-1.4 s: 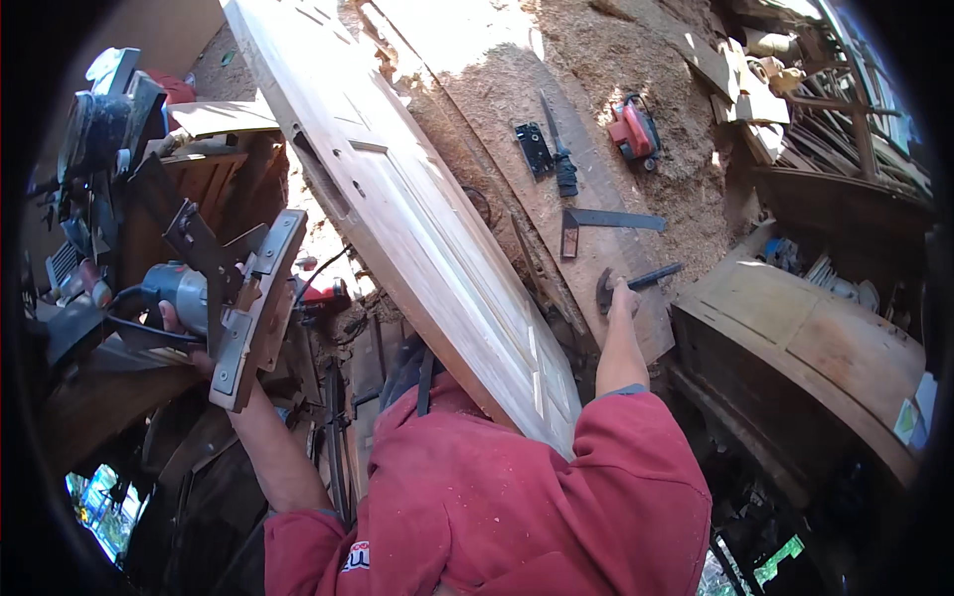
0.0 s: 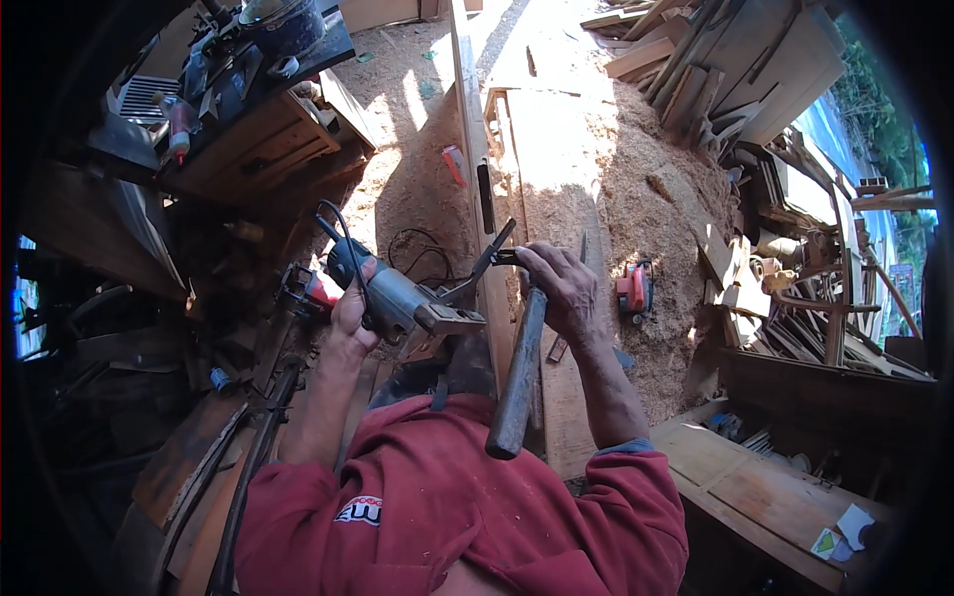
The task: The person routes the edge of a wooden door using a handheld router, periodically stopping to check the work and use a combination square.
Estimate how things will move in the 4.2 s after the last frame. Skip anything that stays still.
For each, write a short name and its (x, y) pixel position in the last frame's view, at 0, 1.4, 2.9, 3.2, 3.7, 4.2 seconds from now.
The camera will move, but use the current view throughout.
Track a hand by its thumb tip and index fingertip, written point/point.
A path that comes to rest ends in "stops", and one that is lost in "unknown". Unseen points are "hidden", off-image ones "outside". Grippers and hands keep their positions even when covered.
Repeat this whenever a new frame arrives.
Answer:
handheld corded router with edge guide: (391, 298) (349, 270) (538, 319) (591, 268) (601, 242) (605, 194)
dark-handled hammer: (525, 346) (605, 340) hidden hidden hidden hidden
left hand: (367, 259)/(384, 267) (331, 251)/(366, 248) (539, 323)/(521, 256) (559, 315)/(565, 219) (572, 226)/(594, 204) (498, 140)/(497, 114)
right hand: (533, 275)/(525, 248) (563, 363)/(563, 366) (499, 276)/(527, 236) (566, 261)/(562, 225) (564, 235)/(560, 213) (540, 222)/(566, 198)

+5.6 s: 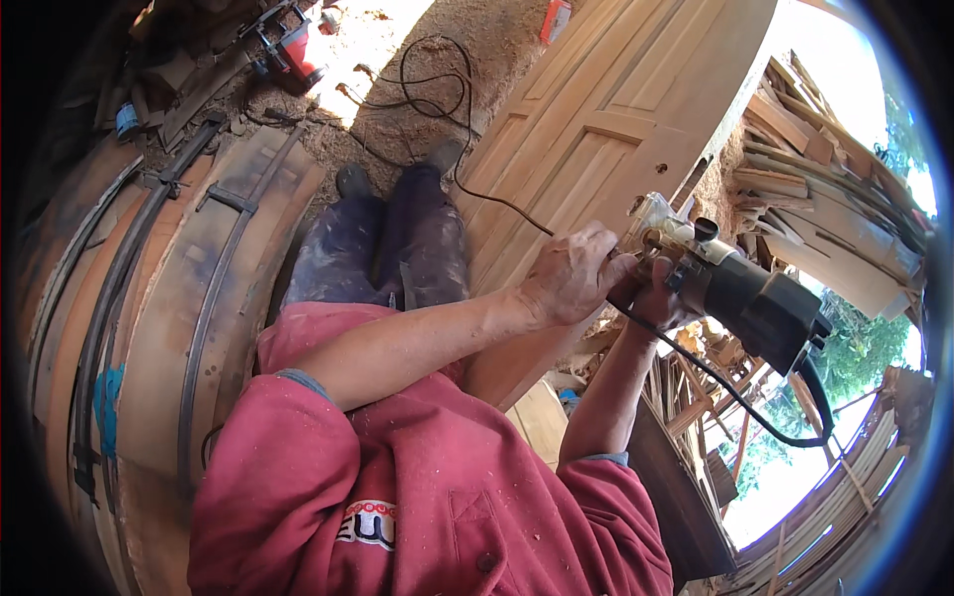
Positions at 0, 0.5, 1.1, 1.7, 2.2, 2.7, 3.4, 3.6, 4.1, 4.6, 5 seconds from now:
right hand: (656, 254)/(704, 245) (660, 275)/(715, 257) (653, 267)/(696, 247) (661, 267)/(706, 247) (656, 265)/(703, 245) (652, 265)/(702, 248) (650, 266)/(697, 247) (654, 272)/(700, 247) (650, 274)/(697, 252) (659, 273)/(708, 252) (663, 278)/(713, 257)

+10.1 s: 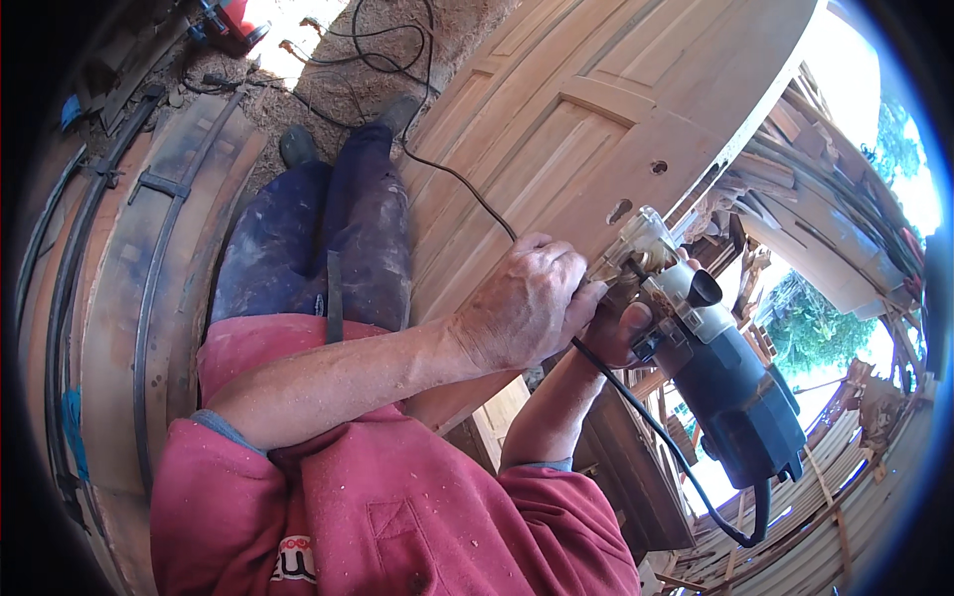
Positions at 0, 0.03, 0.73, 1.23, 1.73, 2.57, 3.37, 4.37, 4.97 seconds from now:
handheld corded router with edge guide: (708, 346) (709, 346) (735, 322) (756, 296) (781, 276) (807, 243) stops
left hand: (601, 290)/(574, 284) (600, 289)/(573, 284) (621, 269)/(593, 267) (646, 246)/(614, 243) (668, 219)/(632, 221) (701, 187)/(662, 190) (704, 183)/(668, 183) stops
right hand: (638, 306)/(708, 280) (638, 305)/(709, 279) (665, 287)/(714, 253) (694, 259)/(740, 237) (723, 231)/(762, 223) unknown

